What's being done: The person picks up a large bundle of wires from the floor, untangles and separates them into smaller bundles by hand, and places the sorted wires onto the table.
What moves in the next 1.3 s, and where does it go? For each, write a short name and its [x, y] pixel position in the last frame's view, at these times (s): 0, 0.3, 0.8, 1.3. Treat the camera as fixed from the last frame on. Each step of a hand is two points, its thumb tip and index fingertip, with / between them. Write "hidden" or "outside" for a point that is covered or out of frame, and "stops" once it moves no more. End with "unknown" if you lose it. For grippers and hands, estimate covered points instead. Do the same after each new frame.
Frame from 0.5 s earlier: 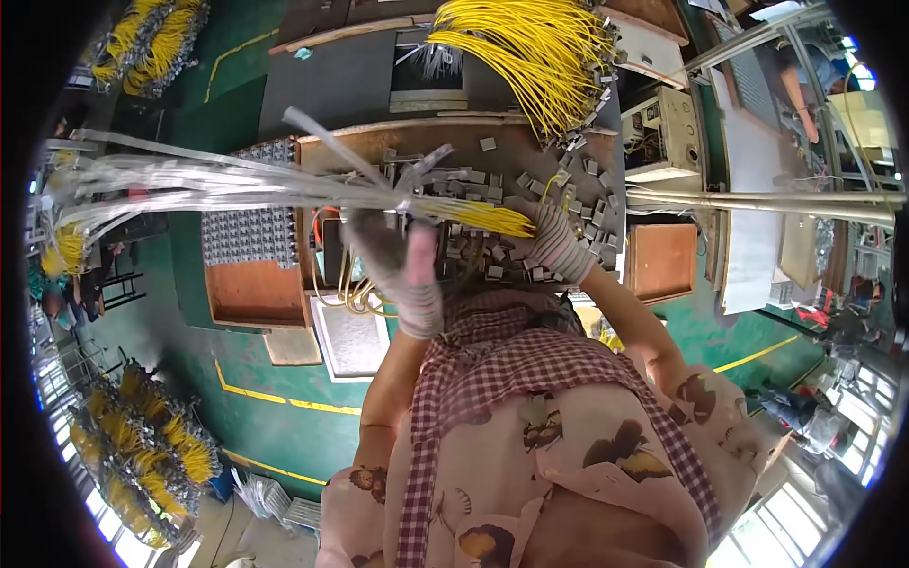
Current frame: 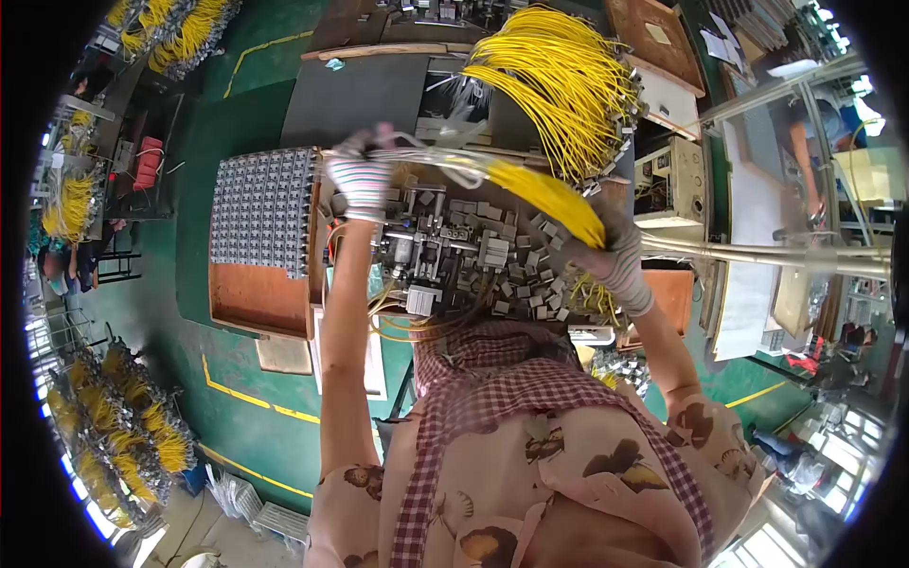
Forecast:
tied bundle of yellow wires with gray ends: [514, 177] [529, 108] [477, 106] [464, 140]
left hand: [394, 132]/[385, 139] [446, 101]/[442, 86] [445, 113]/[439, 102] [309, 322]/[293, 318]
right hand: [557, 245]/[568, 214] [552, 165]/[559, 144] [463, 128]/[492, 110] [507, 214]/[516, 182]

